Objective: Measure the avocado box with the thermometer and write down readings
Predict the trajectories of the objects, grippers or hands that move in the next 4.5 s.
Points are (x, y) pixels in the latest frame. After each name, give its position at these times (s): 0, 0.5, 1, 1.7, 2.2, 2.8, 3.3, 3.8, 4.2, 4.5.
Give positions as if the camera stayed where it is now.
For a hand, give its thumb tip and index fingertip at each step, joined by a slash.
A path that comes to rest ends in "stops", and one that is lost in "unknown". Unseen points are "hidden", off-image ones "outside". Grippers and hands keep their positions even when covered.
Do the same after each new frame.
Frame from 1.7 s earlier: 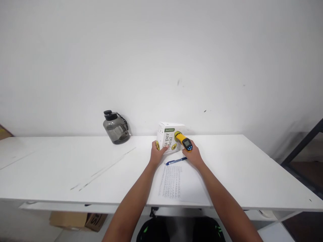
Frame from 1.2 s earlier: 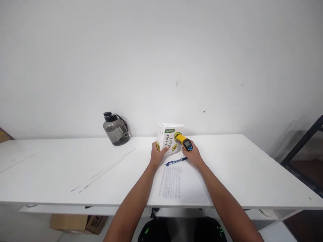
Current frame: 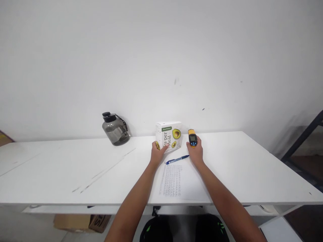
yellow infrared thermometer: (192, 138) (192, 138) (189, 139) (187, 140) (186, 140) (187, 140) (191, 144) (192, 151) stops
blue pen: (177, 159) (177, 159) (177, 159) (177, 159) (177, 159) (177, 159) (177, 159) (176, 158) (195, 166) (198, 172)
left hand: (167, 144)/(160, 142) (168, 145)/(160, 142) (168, 145)/(160, 142) (169, 145)/(160, 142) (169, 145)/(160, 142) (169, 145)/(162, 141) (169, 147)/(160, 142) (166, 163)/(154, 156) (166, 166)/(154, 158) (170, 168)/(154, 158)
right hand: (188, 142)/(194, 136) (188, 144)/(193, 136) (184, 145)/(190, 138) (183, 146)/(188, 138) (184, 146)/(189, 136) (188, 147)/(191, 136) (194, 150)/(191, 142) (187, 156)/(184, 156) (185, 155)/(187, 151) (185, 160)/(186, 162)

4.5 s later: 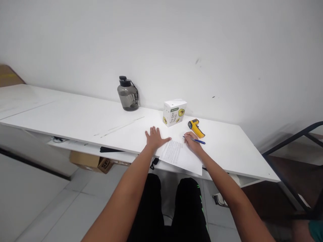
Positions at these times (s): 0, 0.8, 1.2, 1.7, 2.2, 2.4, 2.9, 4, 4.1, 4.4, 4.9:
yellow infrared thermometer: (195, 127) (195, 127) (195, 127) (195, 127) (195, 127) (195, 127) (195, 127) (195, 127) (196, 123) (194, 126) (199, 118)
blue pen: (196, 141) (192, 139) (193, 139) (192, 139) (193, 139) (192, 139) (195, 139) (178, 136) stops
right hand: (186, 134)/(186, 135) (185, 138)/(185, 144) (184, 138)/(186, 144) (185, 138)/(187, 144) (186, 138)/(190, 144) (185, 138)/(189, 143) (186, 137)/(190, 143) (185, 135)/(182, 131) (188, 130)/(189, 124) (191, 130)/(196, 128) (193, 123)/(198, 120)

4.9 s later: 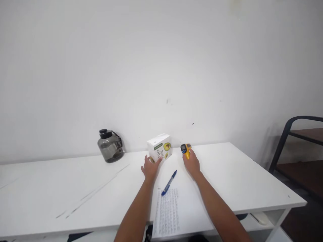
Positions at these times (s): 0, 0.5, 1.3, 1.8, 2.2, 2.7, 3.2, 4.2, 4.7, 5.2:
white avocado box: (160, 148) (164, 150) (161, 151) (160, 146) (161, 147) (161, 148) (153, 150) stops
yellow infrared thermometer: (186, 150) (176, 155) (176, 154) (177, 154) (177, 154) (178, 153) (184, 149) stops
right hand: (185, 154)/(189, 150) (177, 164)/(177, 156) (175, 162)/(176, 159) (175, 162)/(177, 157) (177, 163)/(177, 157) (176, 161)/(177, 158) (181, 155)/(184, 151) (181, 154)/(184, 152) unknown

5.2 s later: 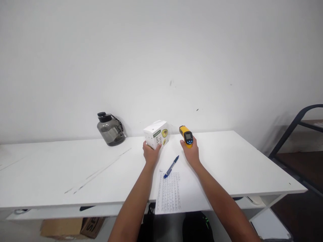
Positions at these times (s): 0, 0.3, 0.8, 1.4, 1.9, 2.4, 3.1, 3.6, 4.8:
yellow infrared thermometer: (187, 136) (185, 136) (183, 140) (185, 142) (185, 147) stops
blue pen: (171, 167) (171, 167) (171, 167) (171, 167) (194, 165) stops
left hand: (159, 144)/(145, 140) (163, 148)/(146, 139) (164, 167)/(152, 156) (161, 164)/(157, 157) (161, 164)/(157, 157) (165, 163)/(157, 157) (168, 164)/(157, 156) unknown
right hand: (181, 140)/(190, 135) (181, 140)/(192, 135) (184, 147)/(185, 140) (182, 150)/(177, 146) (181, 159)/(183, 163) (180, 165)/(183, 173) stops

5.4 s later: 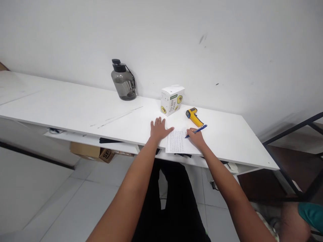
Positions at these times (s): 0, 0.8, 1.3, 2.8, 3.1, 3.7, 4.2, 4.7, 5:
yellow infrared thermometer: (194, 116) (194, 116) (194, 116) (192, 114) (190, 111) (184, 105) stops
blue pen: (196, 131) (197, 132) hidden (177, 119) stops

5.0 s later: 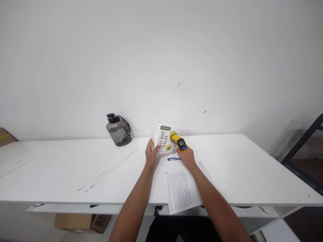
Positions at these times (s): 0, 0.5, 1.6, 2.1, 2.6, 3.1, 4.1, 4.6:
yellow infrared thermometer: (179, 142) (179, 141) (181, 142) (182, 141) (184, 140) (182, 145) (185, 149) (185, 149)
blue pen: (174, 159) (174, 159) (174, 159) (174, 159) (174, 159) (174, 159) (196, 173) (191, 170)
sheet of paper with handwriting: (186, 189) (186, 189) (186, 189) (186, 189) (186, 189) (186, 189) (183, 184) (182, 183)
left hand: (160, 144)/(152, 138) (158, 143)/(151, 137) (165, 147)/(155, 144) (167, 151)/(157, 146) (168, 162)/(159, 154) (167, 168)/(162, 159) (168, 162)/(157, 154) (167, 162)/(156, 154)
right hand: (176, 148)/(178, 150) (177, 148)/(178, 149) (177, 147)/(179, 143) (178, 145)/(180, 142) (184, 148)/(186, 142) (186, 151)/(183, 144) (181, 167)/(178, 173) (179, 170)/(182, 178)

